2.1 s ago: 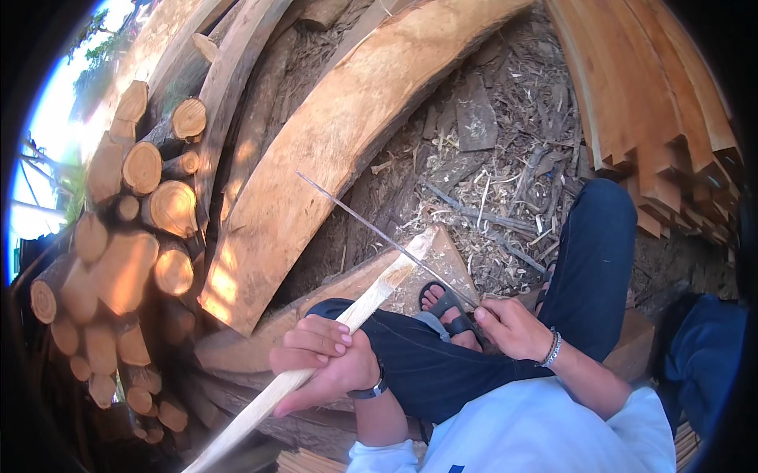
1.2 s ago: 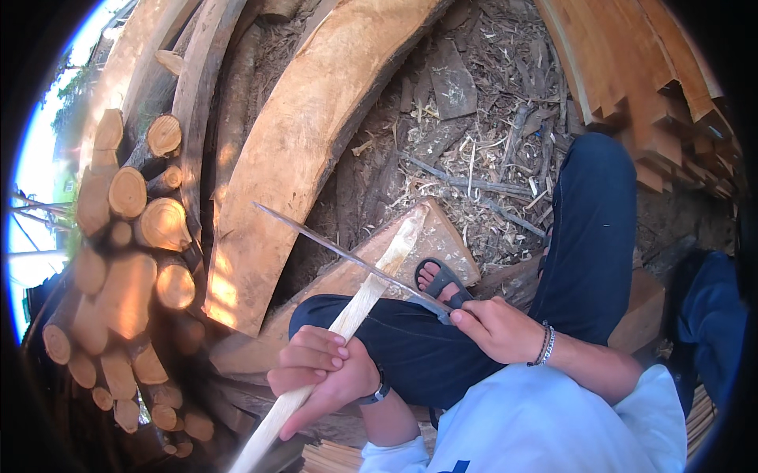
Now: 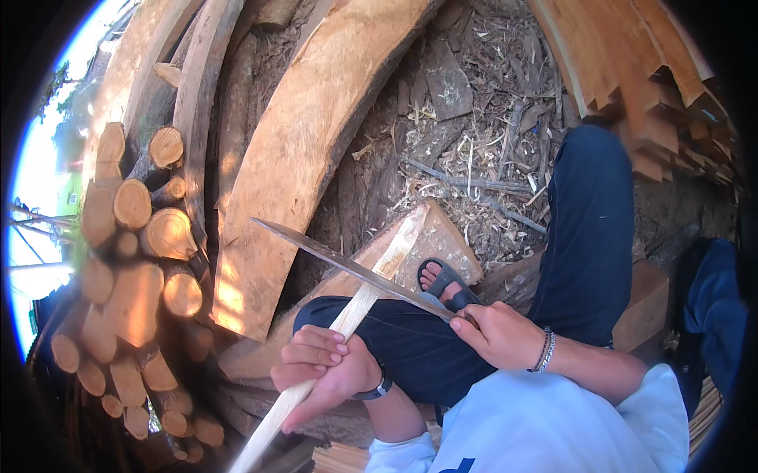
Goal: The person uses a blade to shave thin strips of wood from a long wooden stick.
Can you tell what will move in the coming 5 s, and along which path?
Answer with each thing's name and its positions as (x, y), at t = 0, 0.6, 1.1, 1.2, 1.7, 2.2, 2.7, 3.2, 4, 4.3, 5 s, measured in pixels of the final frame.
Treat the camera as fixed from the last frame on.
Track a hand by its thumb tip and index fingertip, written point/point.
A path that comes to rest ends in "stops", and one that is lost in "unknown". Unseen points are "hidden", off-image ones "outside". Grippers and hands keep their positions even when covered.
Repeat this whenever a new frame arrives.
long pale wooden stick: (340, 330) (339, 331) (339, 328) (340, 327) (334, 332) (339, 334) (333, 325) (227, 208) (307, 327) (322, 335) (336, 334)
long metal machete: (379, 281) (371, 287) (369, 256) (382, 279) (387, 280) (362, 287) (379, 261) (374, 197) (371, 272) (370, 274) (364, 271)
left hand: (286, 436)/(313, 371) (281, 432)/(311, 368) (279, 432)/(312, 370) (280, 432)/(312, 369) (279, 431)/(310, 368) (286, 432)/(316, 371) (273, 424)/(309, 360) (184, 225)/(249, 204) (253, 409)/(290, 351) (266, 421)/(301, 368) (277, 434)/(306, 378)
right hand: (454, 323)/(478, 333) (450, 329)/(474, 336) (461, 314)/(481, 328) (458, 319)/(482, 333) (454, 315)/(479, 327) (449, 327)/(473, 336) (460, 308)/(469, 319) (445, 258)/(455, 293) (443, 309)/(455, 318) stops

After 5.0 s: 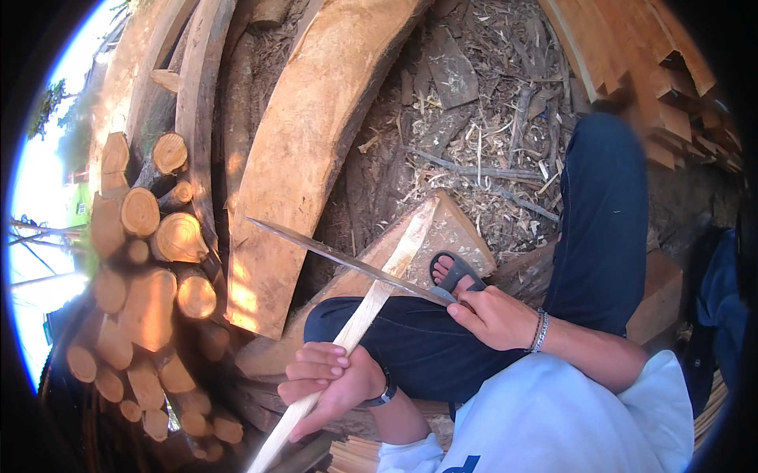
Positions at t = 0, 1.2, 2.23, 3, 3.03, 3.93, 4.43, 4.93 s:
long pale wooden stick: (346, 341) (347, 334) (342, 337) (340, 335) (340, 335) (337, 335) (304, 327) (243, 279)
long metal machete: (374, 272) (372, 274) (405, 254) (414, 249) (415, 250) (411, 243) (407, 244) (417, 223)
left hand: (291, 441)/(318, 385) (286, 437)/(315, 382) (287, 440)/(316, 382) (275, 429)/(309, 375) (274, 429)/(309, 374) (279, 429)/(312, 372) (252, 401)/(295, 343) (211, 307)/(283, 263)
right hand: (456, 307)/(469, 313) (449, 309)/(468, 316) (460, 293)/(481, 304) (470, 284)/(486, 300) (467, 287)/(483, 303) (460, 282)/(480, 304) (457, 284)/(469, 304) (467, 266)/(484, 288)

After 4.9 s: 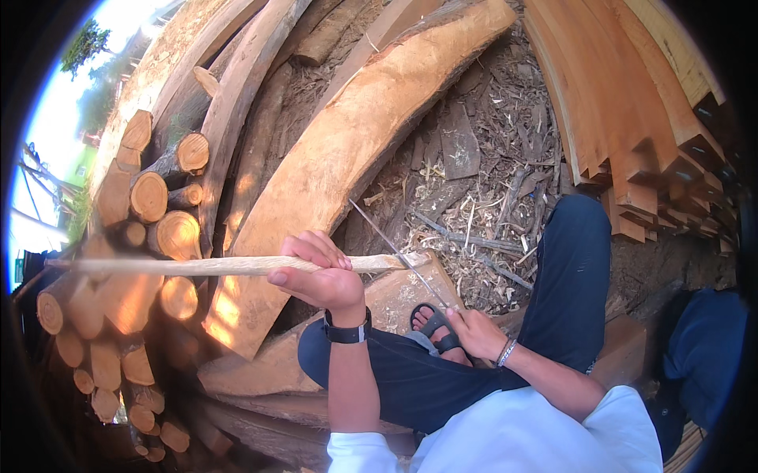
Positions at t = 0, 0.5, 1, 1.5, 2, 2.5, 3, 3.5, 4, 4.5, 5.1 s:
long pale wooden stick: (290, 265) (267, 184) (276, 154) (273, 156) (248, 243) (285, 326) (300, 337) (307, 333) (283, 293) (289, 219) (266, 318)
long metal machete: (412, 268) (414, 259) (407, 247) (393, 239) (379, 258) (343, 300) (364, 302) (357, 302) (386, 274) (400, 247) (362, 285)
left hand: (263, 276)/(319, 264) (250, 186)/(296, 201) (256, 143)/(293, 163) (251, 145)/(287, 160) (226, 243)/(273, 238) (239, 354)/(274, 325) (254, 368)/(289, 336) (258, 368)/(294, 336) (254, 308)/(304, 285) (292, 237)/(340, 235) (250, 327)/(296, 306)
right hand: (449, 308)/(460, 331) (447, 292)/(458, 317) (440, 282)/(449, 306) (428, 277)/(436, 304) (421, 306)/(428, 324) (413, 347)/(430, 358) (426, 350)/(447, 360) (427, 352)/(445, 363) (437, 331)/(444, 353) (449, 313)/(447, 335) (431, 338)/(440, 355)

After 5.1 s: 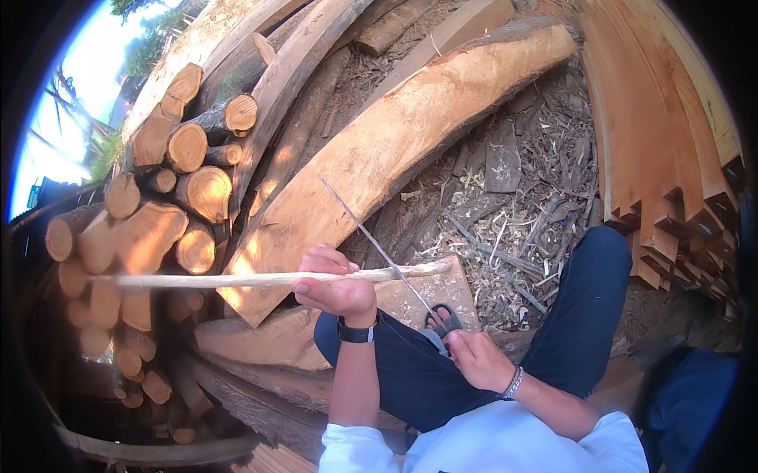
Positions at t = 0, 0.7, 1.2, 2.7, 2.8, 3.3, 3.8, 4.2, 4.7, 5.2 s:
long pale wooden stick: (308, 278) (333, 331) (333, 329) (333, 318) (334, 316) (332, 312) (330, 315) stops
long metal machete: (397, 270) (377, 307) (375, 304) (382, 289) (386, 297) (397, 299) (410, 298) (396, 302) (410, 294) (393, 295)
left hand: (292, 283)/(339, 272) (278, 371)/(317, 338) (266, 369)/(304, 343) (274, 351)/(319, 320) (275, 349)/(322, 318) (276, 350)/(322, 317) (270, 351)/(315, 319) (270, 347)/(317, 316) stops
right hand: (454, 333)/(456, 353) (435, 351)/(448, 363) (433, 353)/(447, 362) (449, 349)/(458, 368) (447, 349)/(459, 368) (452, 349)/(462, 365) (456, 344)/(468, 362) (451, 351)/(462, 365) (453, 343)/(459, 358) (446, 347)/(456, 364)

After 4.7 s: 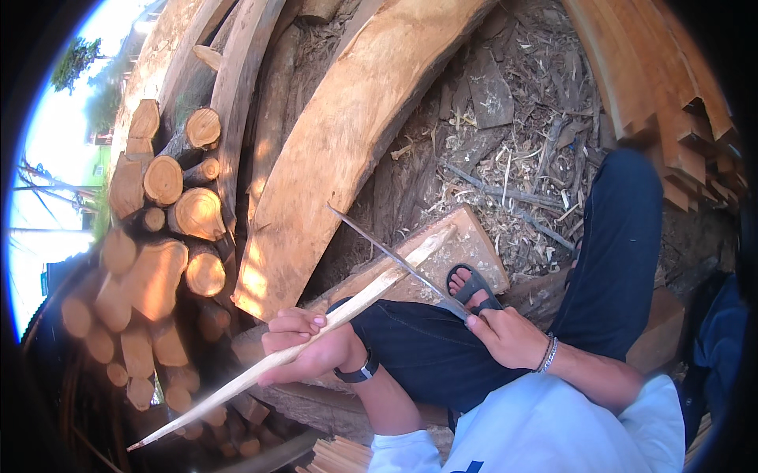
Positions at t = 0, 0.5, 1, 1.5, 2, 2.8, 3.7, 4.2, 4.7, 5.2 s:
long pale wooden stick: (313, 333) (314, 330) (312, 327) (310, 329) (309, 326) (328, 347) (339, 338) (333, 338) (338, 337) (339, 336)
long metal machete: (415, 272) (395, 279) (411, 256) (378, 268) (379, 266) (386, 306) (393, 293) (413, 276) (429, 258) (462, 254)
left hand: (259, 384)/(299, 338) (259, 381)/(301, 335) (260, 380)/(301, 333) (260, 377)/(300, 330) (256, 372)/(299, 327) (280, 411)/(314, 362) (283, 410)/(318, 356) (278, 406)/(317, 353) (281, 406)/(321, 352) (282, 405)/(325, 352)
right hand: (474, 319)/(485, 331) (466, 328)/(482, 340) (479, 313)/(493, 332) (462, 323)/(481, 338) (464, 327)/(483, 345) (459, 347)/(483, 357) (469, 329)/(485, 338) (474, 314)/(491, 330) (481, 295)/(492, 316) (492, 290)/(505, 309)

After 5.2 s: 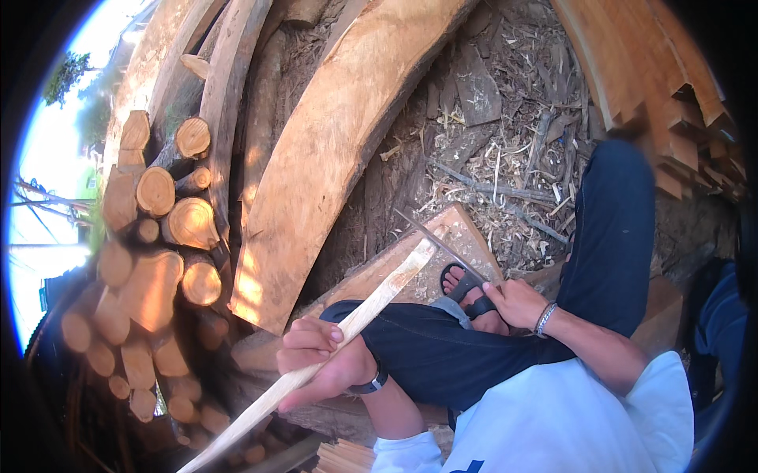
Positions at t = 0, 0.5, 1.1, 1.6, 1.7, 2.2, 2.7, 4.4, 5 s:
long pale wooden stick: (330, 343) (269, 298) (278, 140) (293, 129) (297, 128) (306, 132) (284, 116) (286, 135) (224, 210)
long metal machete: (454, 254) (450, 251) (481, 176) (473, 173) (476, 173) (472, 175) (472, 174) (469, 182) (465, 183)
left hand: (278, 412)/(318, 358) (229, 326)/(281, 290) (264, 145)/(307, 154) (314, 160)/(349, 162) (328, 164)/(361, 169) (352, 178)/(386, 187) (318, 158)/(350, 163) (326, 170)/(351, 169) (163, 212)/(203, 205)
right hand: (485, 290)/(499, 307) (484, 276)/(501, 302) (506, 201)/(519, 226) (506, 201)/(517, 227) (509, 200)/(520, 227) (508, 201)/(520, 229) (508, 201)/(520, 227) (504, 210)/(518, 235) (502, 215)/(517, 243)

